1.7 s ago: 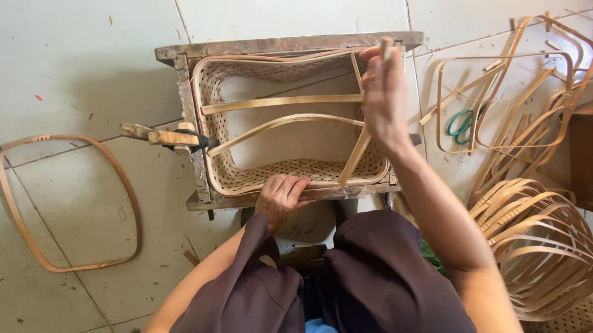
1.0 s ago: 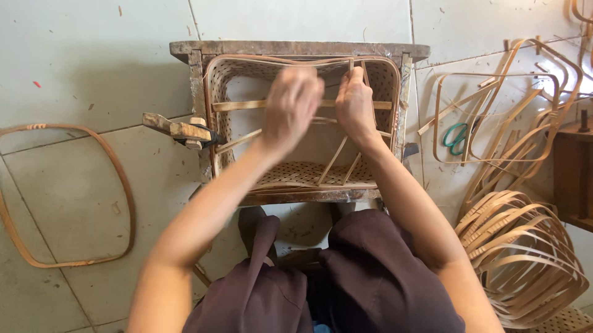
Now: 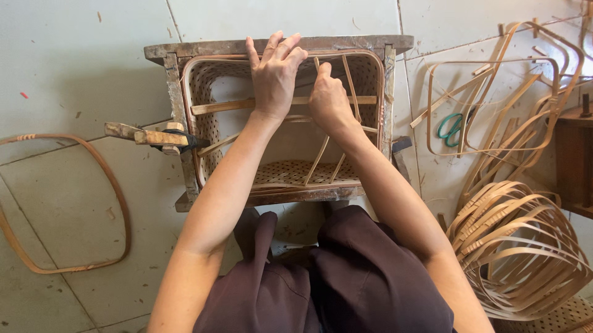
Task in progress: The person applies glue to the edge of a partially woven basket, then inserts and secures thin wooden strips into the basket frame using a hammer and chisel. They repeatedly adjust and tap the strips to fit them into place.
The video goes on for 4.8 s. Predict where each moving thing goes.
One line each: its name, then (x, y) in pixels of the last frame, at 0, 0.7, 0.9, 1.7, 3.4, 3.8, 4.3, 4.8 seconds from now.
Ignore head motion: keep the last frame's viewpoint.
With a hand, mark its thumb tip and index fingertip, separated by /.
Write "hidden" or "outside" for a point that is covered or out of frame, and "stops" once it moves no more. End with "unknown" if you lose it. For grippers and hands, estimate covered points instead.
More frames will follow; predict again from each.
woven basket in wooden mold frame: (283, 120) (287, 124) (288, 126) (290, 129) (295, 122) (306, 116) (308, 115) (304, 118)
thin bamboo strip: hidden hidden hidden hidden (488, 64) (300, 132) (312, 131) (310, 130)
left hand: (301, 56)/(303, 55) (270, 62)/(272, 63) (268, 64)/(273, 61) (271, 75)/(275, 70) (280, 56)/(275, 60) (294, 50)/(288, 51) stops
right hand: (321, 85)/(324, 77) (292, 67)/(288, 32) (289, 63)/(286, 33) (309, 76)/(289, 70) outside (313, 54)/(304, 64) (309, 70)/(311, 77) (302, 74)/(308, 81)

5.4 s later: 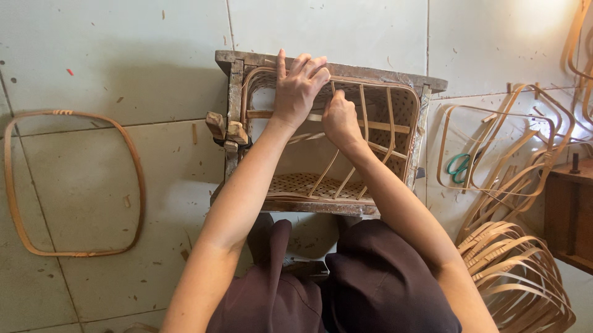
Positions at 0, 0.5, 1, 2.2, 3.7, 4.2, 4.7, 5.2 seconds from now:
wooden clamp with black band: (230, 132) (230, 132) (230, 132) (230, 132) (204, 144) (147, 154) stops
thin bamboo strip: (337, 148) (328, 162) (336, 137) stops
thin bamboo strip: hidden hidden hidden hidden hidden (482, 197) (497, 196) (337, 152)
thin rectangular bamboo hoop: (495, 150) (495, 150) (495, 150) (495, 150) (495, 150) (470, 186) (480, 174) (480, 174)
left hand: (326, 80)/(322, 79) (354, 115)/(363, 114) outside (301, 213)/(294, 190) (212, 163)/(214, 156) (127, 166)/(118, 167) (280, 213)/(278, 192) (306, 163)/(294, 139)
right hand: (329, 97)/(334, 102) (326, 116)/(330, 95) (326, 127)/(321, 114) (275, 128)/(268, 125) (409, 134)/(391, 116) (449, 180)/(455, 183) (542, 146)/(524, 140) (356, 62)/(335, 73)

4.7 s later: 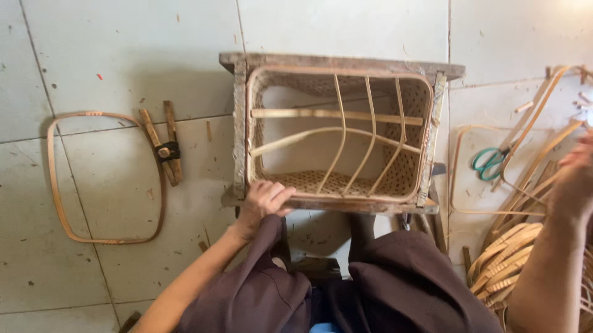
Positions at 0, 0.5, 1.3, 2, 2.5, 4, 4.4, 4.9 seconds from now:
woven basket in wooden mold frame: (338, 134) (345, 139) (349, 141) (336, 145) (320, 142) (349, 137) (348, 140) (343, 139)
hammer with wooden handle: (435, 192) hidden hidden hidden (427, 189) (343, 83) (344, 94) (368, 93)
thin bamboo strip: (533, 194) (343, 147) (336, 156) (319, 155) (322, 139) stops
left hand: (295, 208)/(293, 188) (319, 159)/(307, 134) (314, 84)/(314, 82) (300, 86)/(299, 85) (234, 89)/(202, 69) (280, 76)/(294, 74) (279, 76)/(290, 77) (274, 80)/(285, 78)
right hand: (590, 138)/(568, 132) (366, 53)/(346, 65) (325, 94)/(331, 102) (313, 111)/(314, 95) (427, 198)/(433, 186) (365, 114)/(366, 82) (367, 127)/(366, 94) (389, 126)/(393, 94)

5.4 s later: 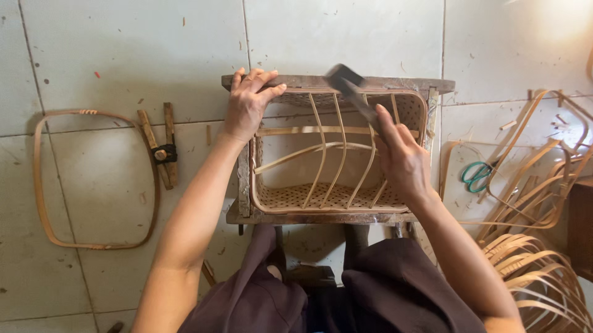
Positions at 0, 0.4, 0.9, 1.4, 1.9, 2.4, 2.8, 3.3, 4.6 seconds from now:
woven basket in wooden mold frame: (337, 151) (334, 151) (328, 151) (323, 149) (324, 148) (324, 146) (330, 144) (346, 139) (348, 143)
hammer with wooden handle: (359, 102) (375, 109) (445, 120) (446, 154) (438, 162) (426, 220) (371, 239) (335, 226) (309, 94)
left hand: (274, 91)/(283, 90) (272, 90)/(281, 90) (269, 91)/(276, 89) (264, 88)/(270, 87) (265, 85)/(269, 87) (252, 114)/(240, 84) (250, 193)/(236, 161) (238, 178)/(242, 165) (269, 188)/(252, 168)
right hand: (378, 137)/(382, 107) (393, 142)/(396, 116) (443, 153)/(462, 132) (440, 183)/(462, 163) (438, 197)/(452, 175) (428, 251)/(443, 232) (405, 257)/(399, 232) (376, 240)/(350, 219) (333, 119)/(329, 92)

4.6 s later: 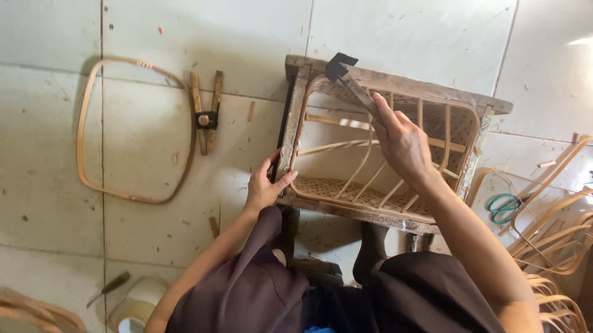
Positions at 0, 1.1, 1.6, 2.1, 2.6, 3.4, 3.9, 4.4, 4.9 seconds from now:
woven basket in wooden mold frame: (382, 148) (340, 171) (349, 190) (389, 159) (363, 138) (366, 154) (365, 151) (366, 151) (379, 150)
hammer with wooden handle: (358, 91) (497, 142) (497, 142) (497, 142) (497, 142) (496, 155) (550, 220) (468, 195) (407, 200)
left hand: (294, 175)/(280, 153) (250, 137)/(255, 121) (243, 160)/(249, 142) (228, 146)/(231, 131) (256, 142)/(252, 133) (286, 131)/(259, 103) (286, 130)/(262, 99) (286, 131)/(262, 102) (292, 131)/(267, 102)
right hand: (375, 121)/(378, 93) (434, 172)/(434, 168) (435, 200)/(437, 191) (487, 208)/(496, 199) (455, 185)/(451, 173) (487, 185)/(495, 184) outside (436, 215)/(437, 234) (371, 209)/(383, 219)

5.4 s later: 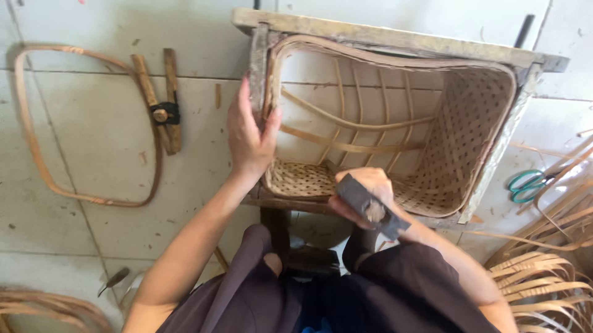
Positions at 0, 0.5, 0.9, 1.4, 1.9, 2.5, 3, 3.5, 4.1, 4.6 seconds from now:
woven basket in wooden mold frame: (382, 128) (387, 124) (387, 120) (373, 127) (364, 133) (391, 93) (390, 108) (363, 132) (363, 104) (350, 110)
hammer with wooden handle: (363, 196) (386, 148) (452, 160) (554, 126) (512, 150) stops
left hand: (274, 108)/(242, 75) (261, 103)/(249, 69) (265, 102)/(253, 71) (255, 106)/(254, 89) (238, 127)/(239, 111) (231, 92)/(247, 94) (242, 124)/(244, 93) (216, 139)/(212, 130) (218, 104)/(213, 90) (227, 84)/(232, 70)
right hand: (330, 197)/(345, 189) (355, 123)/(345, 144) (468, 156)/(448, 153) (537, 114)/(557, 114) (481, 143)/(470, 148) (511, 144)/(506, 138) (487, 148)/(485, 135) (494, 168)/(493, 163) (478, 150)/(479, 140) (448, 133)/(457, 117)

